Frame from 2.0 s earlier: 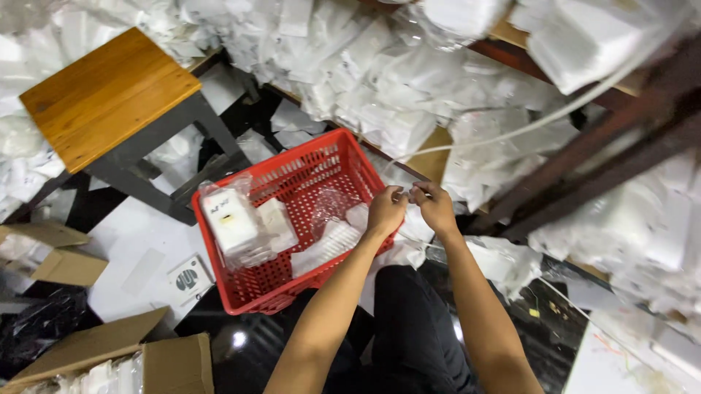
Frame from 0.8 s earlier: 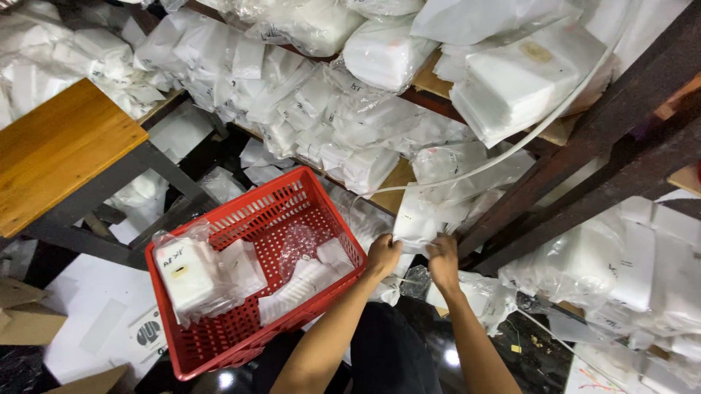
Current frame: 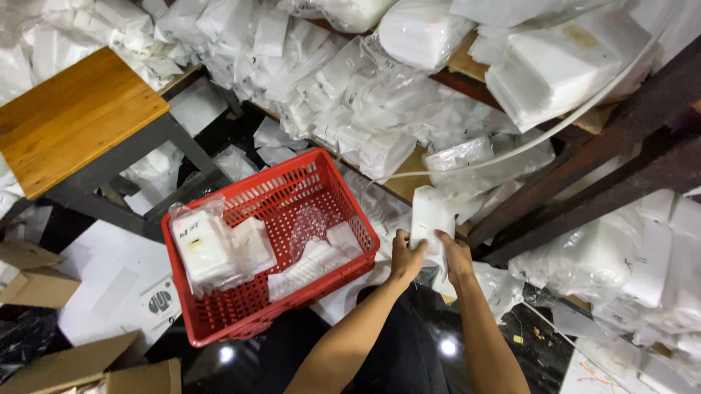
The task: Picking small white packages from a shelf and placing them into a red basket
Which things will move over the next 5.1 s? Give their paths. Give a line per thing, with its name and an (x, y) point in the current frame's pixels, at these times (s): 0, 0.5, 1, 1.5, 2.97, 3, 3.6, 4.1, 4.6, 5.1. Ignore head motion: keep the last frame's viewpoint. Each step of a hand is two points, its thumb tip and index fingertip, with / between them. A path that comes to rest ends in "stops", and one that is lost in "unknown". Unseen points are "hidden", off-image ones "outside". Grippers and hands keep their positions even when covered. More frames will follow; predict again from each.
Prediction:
stack of white foam sleeves: (432, 222) (389, 252) (271, 267) (281, 281) (281, 307) (281, 307) (277, 287) (274, 245) (267, 237) (260, 247)
left hand: (429, 242)/(416, 239) (406, 289)/(374, 252) (285, 279)/(267, 265) (294, 316)/(262, 275) (256, 302)/(264, 293) (258, 306)/(264, 293) (232, 277)/(252, 256) (283, 291)/(247, 255) (233, 264)/(258, 268) (255, 263)/(264, 270)
right hand: (430, 229)/(445, 239) (384, 286)/(406, 255) (284, 292)/(303, 252) (278, 331)/(275, 286) (271, 288)/(262, 292) (272, 286)/(262, 291) (256, 300)/(270, 256) (243, 230)/(272, 213) (238, 219)/(263, 212) (230, 223)/(248, 228)

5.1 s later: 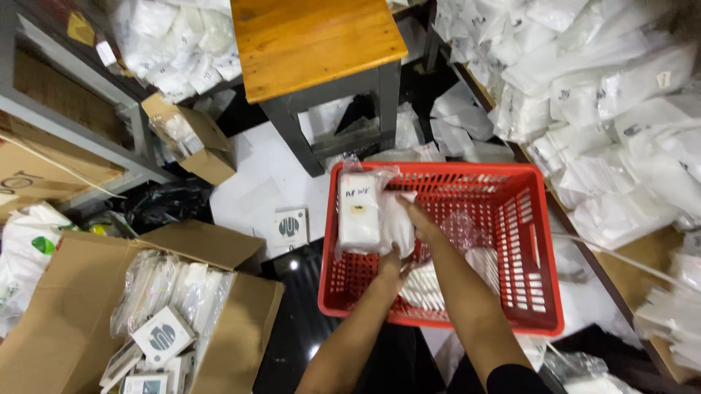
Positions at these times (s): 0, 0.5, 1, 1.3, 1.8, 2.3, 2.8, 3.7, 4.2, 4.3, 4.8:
stack of white foam sleeves: (398, 224) (391, 211) (390, 211) (384, 221) stops
clear bag of white sleeves with pink mark: (674, 315) (674, 315) (674, 315) (674, 315) (674, 315) (674, 315) (674, 315) outside (589, 321) (559, 321) (448, 298)
left hand: (393, 243)/(394, 252) (387, 236)/(396, 235) (385, 240)/(389, 237) (406, 243)/(410, 247) (530, 271)/(519, 255) outside (692, 344)/outside outside outside outside/(576, 391) (470, 392)/(455, 338)
right hand: (393, 193)/(400, 203) (385, 200)/(404, 193) (385, 213)/(400, 206) (395, 220)/(404, 224) (558, 303)/(553, 294) outside outside outside/(696, 393) outside/(636, 374) outside/(604, 376) (459, 371)/(472, 347)

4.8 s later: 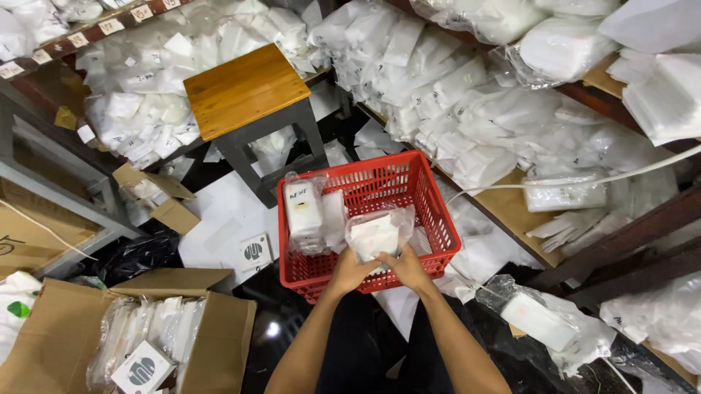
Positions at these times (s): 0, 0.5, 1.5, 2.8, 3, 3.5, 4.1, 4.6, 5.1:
clear bag of white sleeves with pink mark: (378, 235) (382, 244) (382, 246) (376, 233) (381, 232) (377, 211) (340, 211) (334, 209) (334, 209)
left hand: (384, 264)/(371, 238) (359, 242)/(363, 236) (370, 259)/(357, 226) (356, 228)/(350, 220) (356, 222)/(354, 214) (353, 219)/(353, 214) (331, 235)/(329, 250) (341, 244)/(334, 240) (341, 239)/(340, 239)
right hand: (376, 254)/(384, 241) (378, 238)/(379, 230) (386, 226)/(384, 223) (368, 232)/(380, 220) (366, 233)/(382, 218) (356, 199)/(377, 197) (327, 193)/(343, 197) (318, 200)/(336, 186) (327, 217)/(340, 208)

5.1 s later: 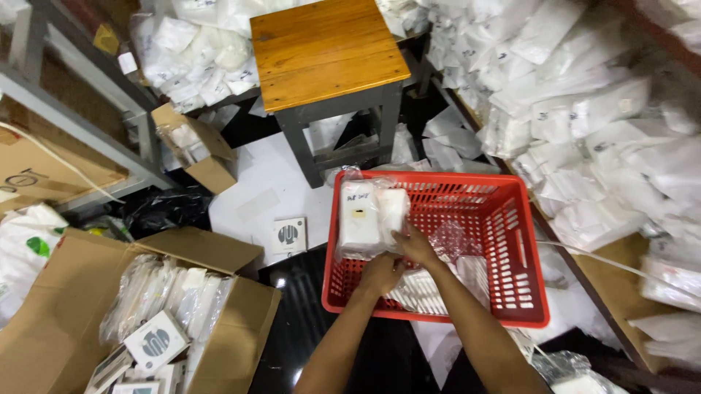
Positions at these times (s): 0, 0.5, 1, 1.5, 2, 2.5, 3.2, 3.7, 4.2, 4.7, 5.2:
wrapped white pack labelled J7: (673, 279) (673, 279) (673, 279) (673, 279) (674, 302) (585, 337) (449, 299) (454, 298) (451, 279) stops
left hand: (402, 265)/(398, 261) (462, 270)/(466, 262) (631, 383)/(640, 374) (686, 317)/outside (676, 319)/(661, 283) outside/(594, 345) (462, 359)/(455, 303) (466, 361)/(457, 306) (456, 339)/(443, 297) (451, 328)/(443, 301) (451, 329)/(444, 302)
right hand: (390, 233)/(404, 221) (481, 284)/(477, 268) (643, 373)/(632, 361) outside outside (627, 360)/(653, 367) (451, 363)/(475, 312) (452, 356)/(475, 316) (471, 335)/(484, 309) (472, 331)/(481, 304) (473, 330)/(482, 304)

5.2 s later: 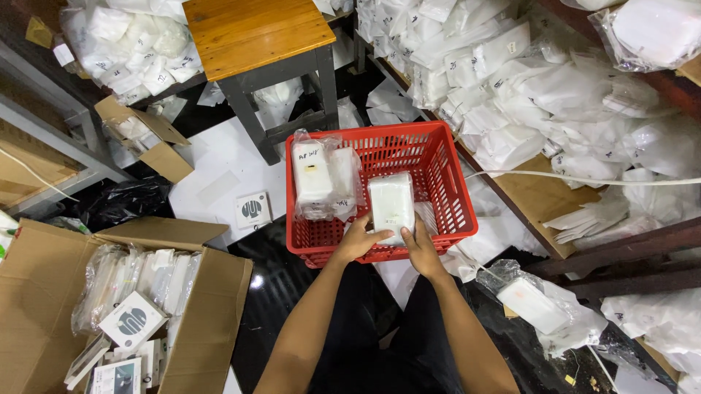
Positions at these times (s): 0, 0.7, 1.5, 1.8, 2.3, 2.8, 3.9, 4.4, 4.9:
wrapped white pack labelled J7: (391, 207) (389, 202) (338, 158) (339, 161) (338, 159) (356, 179) stops
loose clear bag of white sleeves: (586, 219) (586, 219) (586, 219) (586, 219) (586, 219) (586, 219) (586, 219) (586, 219) (591, 232)
left hand: (390, 236)/(383, 220) (388, 228)/(379, 214) (329, 176)/(337, 197) (317, 177)/(326, 195) (336, 185)/(331, 198) (371, 227)/(359, 226) (530, 267)/(530, 257) (593, 258)/(593, 233) (601, 236)/(599, 225)
right hand: (401, 226)/(410, 209) (392, 214)/(405, 207) (340, 161)/(353, 168) (343, 164)/(356, 166) (341, 159)/(354, 164) (372, 219)/(378, 215) (540, 262)/(544, 262) (590, 263)/(605, 251) (567, 258)/(572, 246)

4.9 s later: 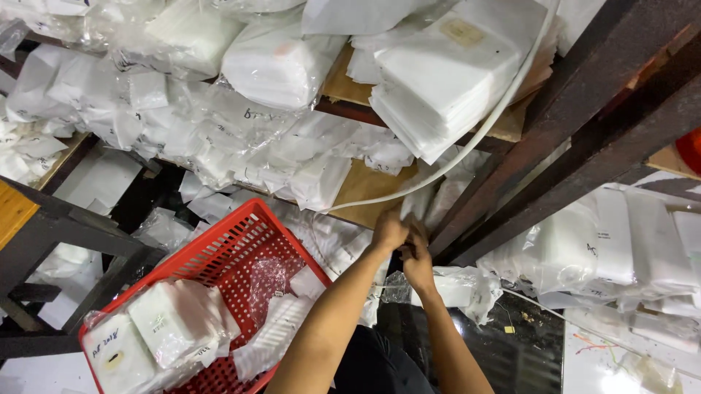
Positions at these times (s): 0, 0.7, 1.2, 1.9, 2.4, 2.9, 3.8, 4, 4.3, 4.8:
loose clear bag of white sleeves: (417, 200) (380, 219) (334, 268) (216, 308) (135, 323) (134, 332) stops
thin stack of white sleeves: hidden (363, 276) (310, 354) outside outside (214, 338) outside outside outside (218, 378)
left hand: (412, 215)/(408, 203) (366, 268)/(361, 260) (321, 350)/(312, 335) outside/(219, 386) outside outside/(186, 373) (178, 390)/(171, 381) outside/(190, 374) (177, 393)/outside (229, 386)/(204, 369)
right hand: (408, 247)/(405, 233) (390, 228)/(398, 223) (335, 298)/(342, 286) (227, 318)/(230, 307) (147, 318)/(164, 304) (226, 322)/(235, 321) outside/(198, 384) outside outside (241, 391)/(236, 379)

